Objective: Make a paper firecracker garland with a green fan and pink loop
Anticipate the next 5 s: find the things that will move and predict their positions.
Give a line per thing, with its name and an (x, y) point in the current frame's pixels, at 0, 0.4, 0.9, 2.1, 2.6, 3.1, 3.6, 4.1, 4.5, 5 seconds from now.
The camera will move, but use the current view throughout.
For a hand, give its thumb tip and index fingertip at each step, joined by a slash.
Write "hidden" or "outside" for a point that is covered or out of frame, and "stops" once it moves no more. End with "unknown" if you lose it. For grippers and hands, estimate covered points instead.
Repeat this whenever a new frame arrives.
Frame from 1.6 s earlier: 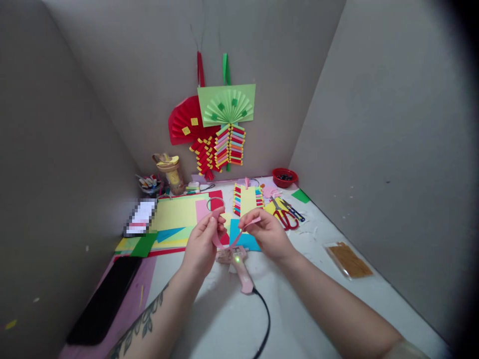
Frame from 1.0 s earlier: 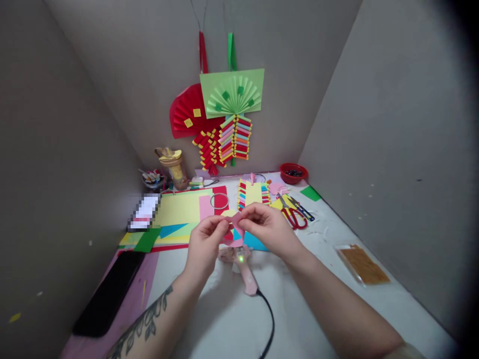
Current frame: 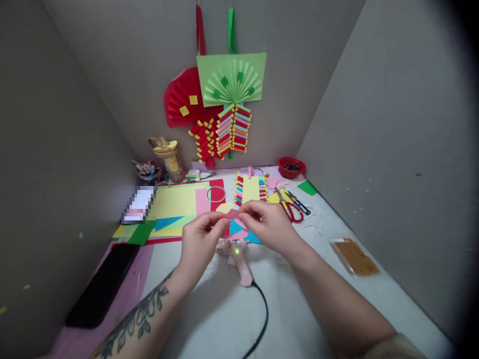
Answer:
pink paper strip loop: (236, 224) (236, 226) (238, 227) (242, 238) (242, 240) (241, 239) (240, 239) (234, 222) (230, 231) (251, 221)
left hand: (227, 220)/(227, 220) (229, 221)/(229, 223) (228, 220)/(229, 225) (230, 226)/(230, 229) (233, 226)/(234, 229) (232, 228)/(229, 227) (233, 228)/(230, 227) (226, 216)/(221, 217) (215, 223)/(218, 224) (223, 215)/(223, 210)
right hand: (243, 215)/(240, 220) (243, 215)/(241, 221) (240, 215)/(238, 215) (238, 221)/(234, 214) (242, 220)/(238, 210) (243, 219)/(238, 208) (242, 219)/(237, 208) (266, 194)/(265, 200) (240, 208)/(230, 214) (247, 205)/(247, 201)

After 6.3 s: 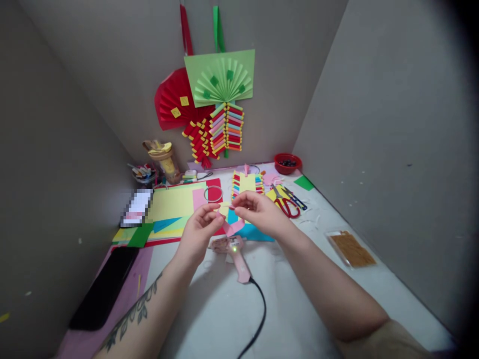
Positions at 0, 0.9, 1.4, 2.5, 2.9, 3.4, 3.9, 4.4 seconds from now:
pink paper strip loop: (232, 223) (221, 204) (220, 206) (220, 206) (192, 195) (181, 193) (225, 211) (221, 210)
pink hot glue gun: (237, 256) (237, 256) (237, 256) (237, 256) (237, 256) (230, 252) (284, 251) (269, 245)
left hand: (224, 217)/(218, 207) (215, 220)/(204, 209) (222, 219)/(216, 221) (219, 217)/(216, 217) (192, 203)/(190, 208) (184, 199)/(181, 203) (226, 220)/(225, 221) (220, 219)/(219, 220)
right hand: (234, 209)/(233, 205) (228, 216)/(235, 198) (227, 217)/(234, 197) (228, 216)/(234, 195) (248, 212)/(245, 213) (235, 265)/(240, 240) (273, 256)/(271, 256) (261, 253)/(255, 236)

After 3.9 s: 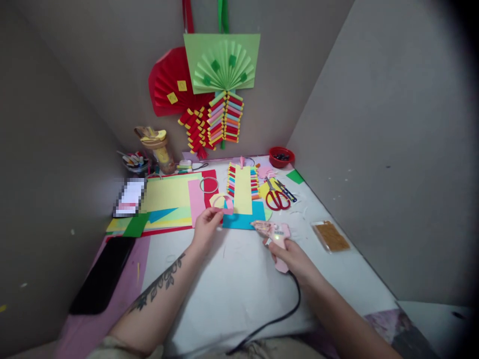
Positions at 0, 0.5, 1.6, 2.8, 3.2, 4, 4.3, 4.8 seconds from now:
pink paper strip loop: (222, 203) (218, 202) (217, 203) (211, 194) (248, 248) (248, 227) (251, 227) (251, 223)
pink hot glue gun: (276, 239) (263, 234) (267, 235) (193, 253) (185, 242) stops
left hand: (223, 211)/(222, 213) (217, 210)/(216, 212) (217, 210)/(217, 212) (204, 204)/(203, 204) (231, 241)/(243, 242) (244, 242)/(247, 241) (241, 239)/(243, 238) (242, 237)/(247, 232)
right hand: (266, 244)/(264, 244) (255, 241)/(250, 226) (261, 244)/(253, 226) (200, 254)/(206, 246) (265, 257)/(253, 243) (254, 242)/(249, 245) (267, 231)/(264, 228) (260, 225)/(261, 232)

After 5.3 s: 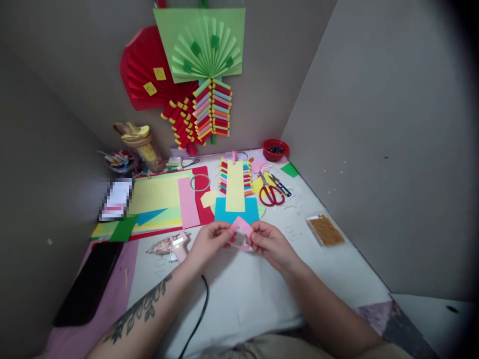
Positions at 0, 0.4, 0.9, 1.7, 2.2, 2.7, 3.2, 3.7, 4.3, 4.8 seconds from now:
pink paper strip loop: (241, 233) (246, 225) (240, 232) (236, 232) stops
left hand: (235, 230)/(234, 232) (234, 234)/(236, 228) (237, 241)/(239, 243) (236, 237)/(236, 243) (234, 237)/(235, 242) (233, 238)/(234, 242) (220, 238)/(227, 230) (219, 238)/(226, 230) (217, 237)/(224, 228) (213, 237)/(222, 225)
right hand: (249, 234)/(251, 237) (255, 224)/(257, 230) (255, 225)/(254, 220) (243, 233)/(234, 225) (239, 236)/(232, 226) (250, 230)/(246, 215) (241, 236)/(235, 225) (240, 236)/(235, 226) (242, 233)/(234, 226) (259, 222)/(251, 213)

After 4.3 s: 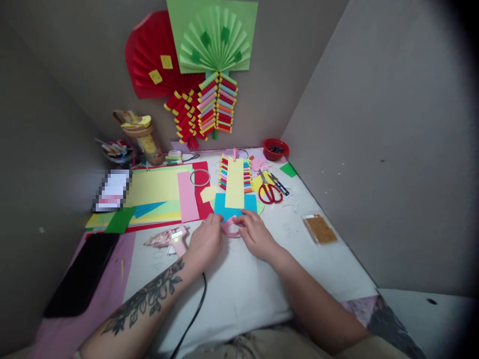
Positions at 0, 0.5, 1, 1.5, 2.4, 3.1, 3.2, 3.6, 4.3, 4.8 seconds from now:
pink paper strip loop: (232, 227) (233, 227) (233, 227) (233, 227) (235, 25) (235, 40) (237, 43) (232, 61) (234, 63) (221, 81)
paper firecracker garland with green fan and blue backing: (235, 188) (235, 188) (234, 190) (234, 190) (244, 137) (235, 142) (235, 144) (230, 150) (235, 156) (230, 158)
left hand: (216, 231)/(223, 223) (213, 231)/(222, 220) (207, 226)/(217, 217) (204, 225)/(215, 217) (212, 115)/(185, 89) (225, 96)/(218, 92) (225, 101)/(217, 95) (219, 112)/(212, 107) (219, 119)/(215, 116) (219, 121)/(215, 116)
right hand: (241, 228)/(234, 221) (259, 218)/(251, 209) (246, 228)/(246, 220) (250, 223)/(245, 222) (275, 51)/(273, 60) (278, 74)/(270, 70) (275, 80)/(268, 68) (268, 99)/(264, 96) (271, 82)/(280, 87) (268, 113)/(251, 116)

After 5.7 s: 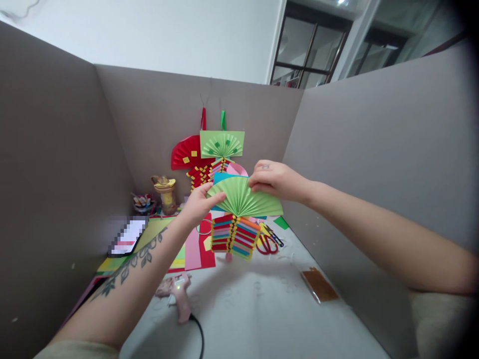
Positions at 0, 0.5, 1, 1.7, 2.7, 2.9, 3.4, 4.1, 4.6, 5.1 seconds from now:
pink paper strip loop: (237, 170) (235, 168) (236, 166) (242, 167) (262, 258) (252, 219) (236, 165) (231, 167) (223, 165) (216, 161)
paper firecracker garland with green fan and blue backing: (237, 216) (234, 212) (231, 207) (229, 206) (231, 236) (224, 237) (230, 211) (234, 215) (229, 208) (224, 201)
left hand: (228, 194)/(227, 188) (224, 193)/(222, 187) (222, 191)/(218, 185) (222, 189)/(219, 186) (213, 249)/(224, 245) (221, 232)/(224, 226) (219, 201)/(211, 189) (225, 194)/(217, 187) (218, 189)/(209, 184) (204, 188)/(194, 183)
right hand: (251, 187)/(252, 191) (257, 164)/(257, 159) (246, 183)/(252, 183) (241, 178)/(246, 161) (256, 240)/(261, 247) (251, 222)/(250, 212) (238, 181)/(238, 164) (239, 164)/(234, 156) (243, 184)/(247, 179) (238, 181)/(239, 177)

